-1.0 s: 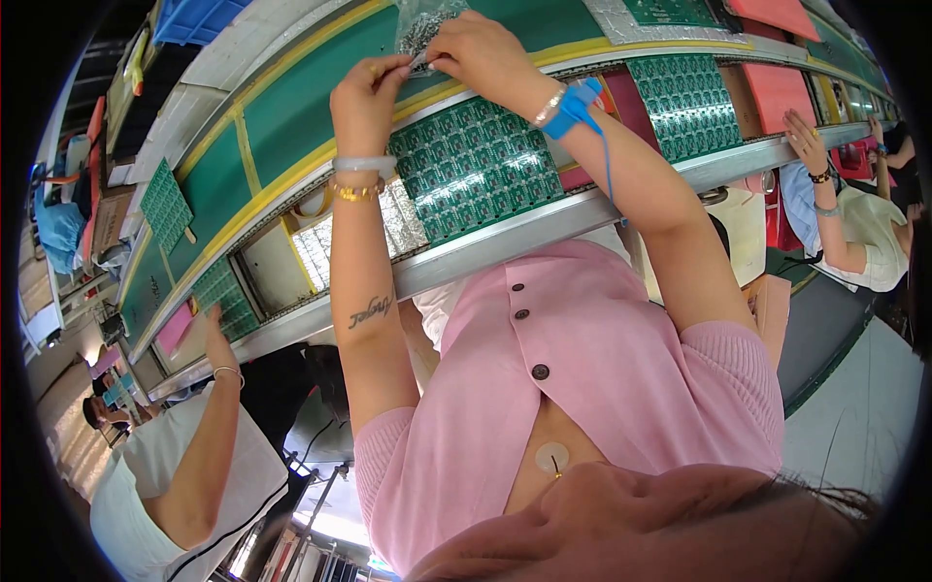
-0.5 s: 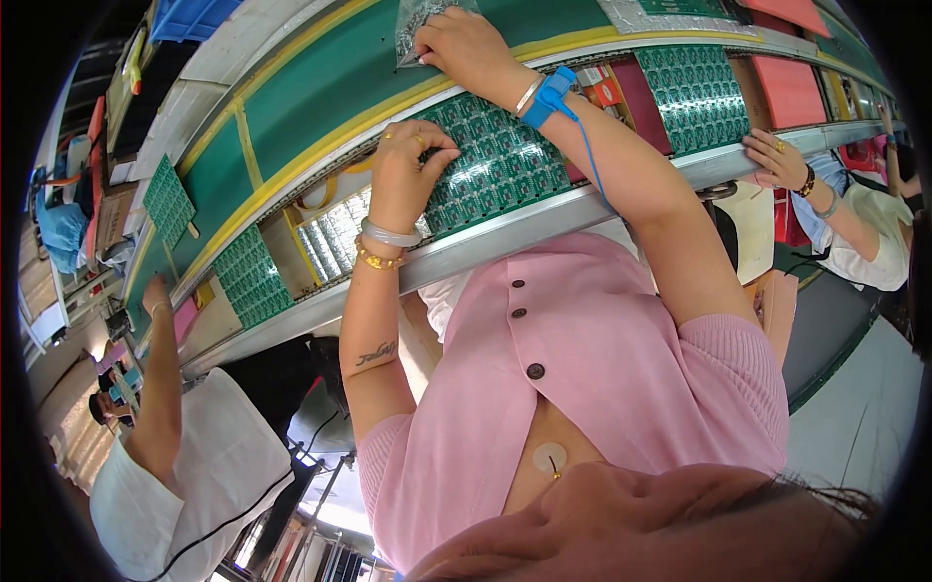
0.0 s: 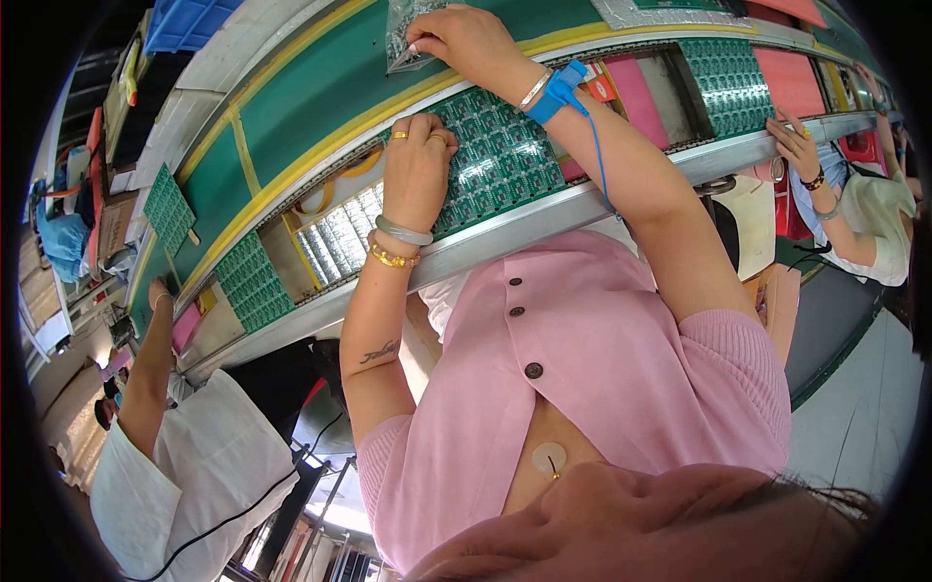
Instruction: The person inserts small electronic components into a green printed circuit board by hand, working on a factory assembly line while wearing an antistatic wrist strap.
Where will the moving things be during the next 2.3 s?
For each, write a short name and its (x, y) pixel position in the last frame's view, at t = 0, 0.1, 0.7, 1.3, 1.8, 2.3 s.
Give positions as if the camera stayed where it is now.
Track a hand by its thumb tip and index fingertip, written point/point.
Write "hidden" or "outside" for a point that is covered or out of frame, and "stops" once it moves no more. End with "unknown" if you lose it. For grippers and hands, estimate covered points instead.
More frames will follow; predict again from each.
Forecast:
small electronic component: (409, 48) (411, 46) (466, 84) (478, 133) (474, 141) hidden
left hand: (453, 149)/(450, 143) (453, 149)/(449, 143) (441, 115)/(439, 107) (419, 49)/(416, 46) (418, 43)/(413, 42) (409, 48)/(407, 43)
right hand: (420, 43)/(422, 38) (420, 42)/(421, 39) (470, 84)/(475, 76) (485, 136)/(489, 127) (482, 142)/(486, 132) (438, 55)/(440, 46)

